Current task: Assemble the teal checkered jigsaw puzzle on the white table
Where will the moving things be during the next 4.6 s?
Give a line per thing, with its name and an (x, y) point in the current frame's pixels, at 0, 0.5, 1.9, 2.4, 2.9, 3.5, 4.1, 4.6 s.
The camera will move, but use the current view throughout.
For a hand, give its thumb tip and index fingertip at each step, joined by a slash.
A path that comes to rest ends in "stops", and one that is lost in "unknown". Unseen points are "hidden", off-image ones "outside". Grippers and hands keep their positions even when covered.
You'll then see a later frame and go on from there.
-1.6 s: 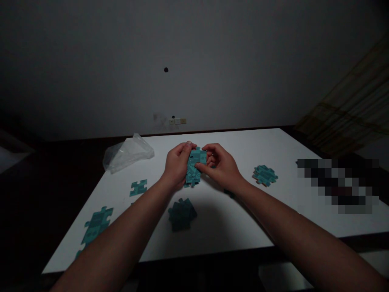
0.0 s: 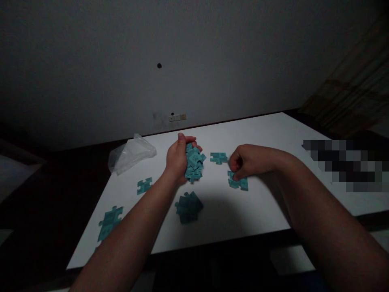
teal puzzle piece: hidden (201, 161) (262, 155) hidden hidden hidden hidden hidden
left hand: (184, 124)/(193, 140) (189, 128)/(197, 142) (175, 126)/(193, 140) (172, 126)/(194, 138) (178, 127)/(193, 137) (181, 128)/(190, 138) (181, 129)/(188, 139) (176, 127)/(187, 139)
right hand: (232, 181)/(239, 173) (202, 175)/(195, 150) (258, 163)/(263, 153) (203, 177)/(183, 149) (200, 174)/(187, 154) (196, 176)/(185, 151) (195, 176)/(184, 148) (194, 174)/(186, 153)

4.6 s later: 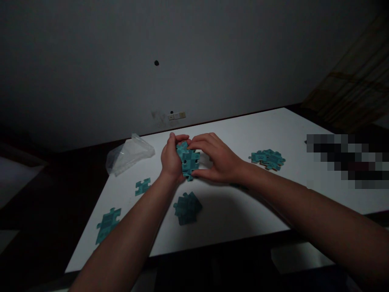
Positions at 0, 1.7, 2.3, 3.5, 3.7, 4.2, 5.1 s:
handful of teal puzzle pieces: (186, 160) hidden (187, 155) (180, 149) (181, 150) (183, 151) (185, 152)
teal puzzle piece: hidden (191, 159) (199, 149) (200, 152) (193, 163) (191, 167) (191, 167)
teal puzzle piece: hidden hidden (201, 186) (201, 186) (201, 186) (201, 185) (205, 158)
right hand: (192, 174)/(183, 153) (192, 164)/(192, 159) (200, 144)/(197, 141) (203, 152)/(201, 148) (199, 160)/(196, 159) (205, 195)/(192, 181) (207, 159)/(198, 151)

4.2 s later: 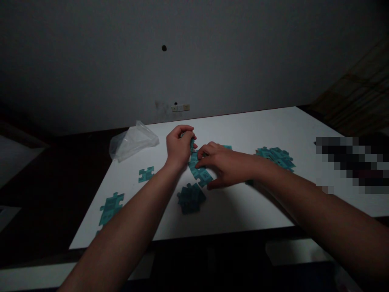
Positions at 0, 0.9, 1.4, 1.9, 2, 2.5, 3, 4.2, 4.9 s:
handful of teal puzzle pieces: (190, 141) (191, 143) (193, 145) (198, 149) (199, 149) (199, 149) (200, 147) (201, 147) (200, 151)
teal puzzle piece: (205, 177) (212, 150) (222, 149) (229, 149) stops
left hand: (193, 133)/(193, 131) (196, 135)/(194, 132) (177, 115)/(197, 125) (186, 113)/(205, 127) (187, 113)/(205, 128) (201, 124)/(205, 134) (200, 120)/(207, 130) (195, 121)/(205, 134) (187, 120)/(210, 131)
right hand: (208, 187)/(196, 172) (213, 151)/(205, 143) (222, 146)/(218, 145) (205, 159)/(194, 138) (205, 159)/(194, 139) (205, 149)/(203, 143) (208, 137)/(206, 132) (246, 138)/(251, 138) (241, 130)/(241, 132)

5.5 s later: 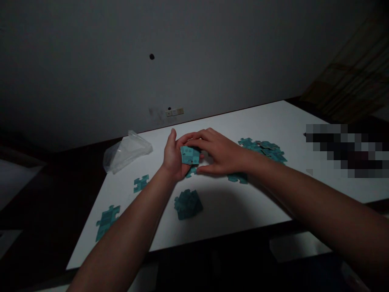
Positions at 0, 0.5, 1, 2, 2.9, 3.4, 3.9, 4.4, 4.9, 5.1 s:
teal puzzle piece: (191, 154) (206, 146) (234, 171) (236, 174) stops
teal puzzle piece: hidden hidden hidden (194, 155) (215, 150) (215, 148) hidden hidden hidden hidden
teal puzzle piece: hidden hidden hidden hidden hidden hidden (194, 153) (209, 141) (216, 150) (216, 150)
left hand: (175, 127)/(197, 131) (174, 125)/(194, 131) (173, 124)/(195, 130) (178, 125)/(197, 131) (171, 123)/(192, 131) (170, 123)/(195, 129) (172, 125)/(197, 129) (163, 122)/(189, 126) stops
right hand: (197, 169)/(182, 149) (213, 161)/(200, 145) (232, 176)/(238, 162) (197, 160)/(188, 154) (219, 152)/(217, 150) (204, 152)/(193, 141) (198, 161)/(187, 149) (205, 146)/(204, 136) (203, 157)/(197, 149) (206, 143)/(197, 132)

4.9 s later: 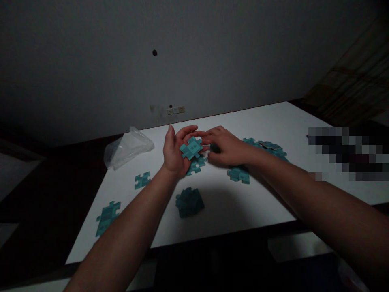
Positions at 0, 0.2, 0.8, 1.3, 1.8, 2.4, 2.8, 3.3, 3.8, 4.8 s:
handful of teal puzzle pieces: (191, 148) (191, 148) (227, 144) hidden hidden hidden hidden hidden hidden hidden
small stack of teal puzzle pieces: (190, 202) (190, 202) (190, 202) (190, 202) (185, 200) (229, 195) (260, 191) (263, 185) (277, 189) (274, 182)
assembled teal puzzle section: (108, 219) (108, 219) (108, 219) (108, 219) (120, 229) (163, 221) (195, 210) (212, 205) (215, 210) (215, 210)
left hand: (167, 119)/(195, 123) (168, 119)/(194, 122) (230, 159)/(230, 146) (241, 166)/(243, 170) (141, 249)/(145, 221) (187, 242)/(186, 213) (218, 236)/(218, 206) (237, 233)/(233, 202) (186, 209)/(185, 184) (187, 209)/(186, 186)
right hand: (205, 155)/(199, 148) (209, 142)/(200, 130) (237, 133)/(234, 136) (266, 151)/(264, 153) (181, 222)/(168, 200) (224, 225)/(202, 222) (265, 205)/(251, 185) (270, 193)/(256, 186) (268, 202)/(263, 183) (273, 188)/(261, 177)

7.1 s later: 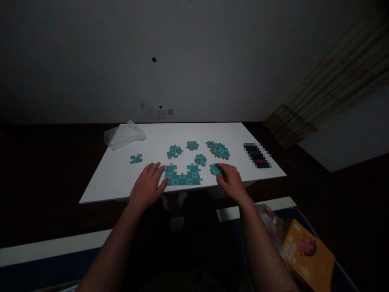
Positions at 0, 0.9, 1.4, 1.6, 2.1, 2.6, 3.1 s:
small stack of teal puzzle pieces: (216, 170) (191, 177) (169, 187) (168, 190) (169, 189) (160, 178) (177, 170)
teal puzzle piece: hidden hidden hidden (172, 187) (180, 184) (208, 178) (205, 178)
left hand: (165, 178)/(166, 168) (180, 189)/(175, 169) (165, 184)/(173, 178) (167, 183)/(171, 181) (165, 185)/(167, 179) (161, 173)/(161, 171) (180, 170)/(183, 164)
right hand: (219, 175)/(215, 165) (190, 184)/(183, 175) (171, 192)/(171, 178) (172, 190)/(172, 181) (175, 187)/(179, 180) (209, 173)/(210, 171) (207, 176)/(204, 174)

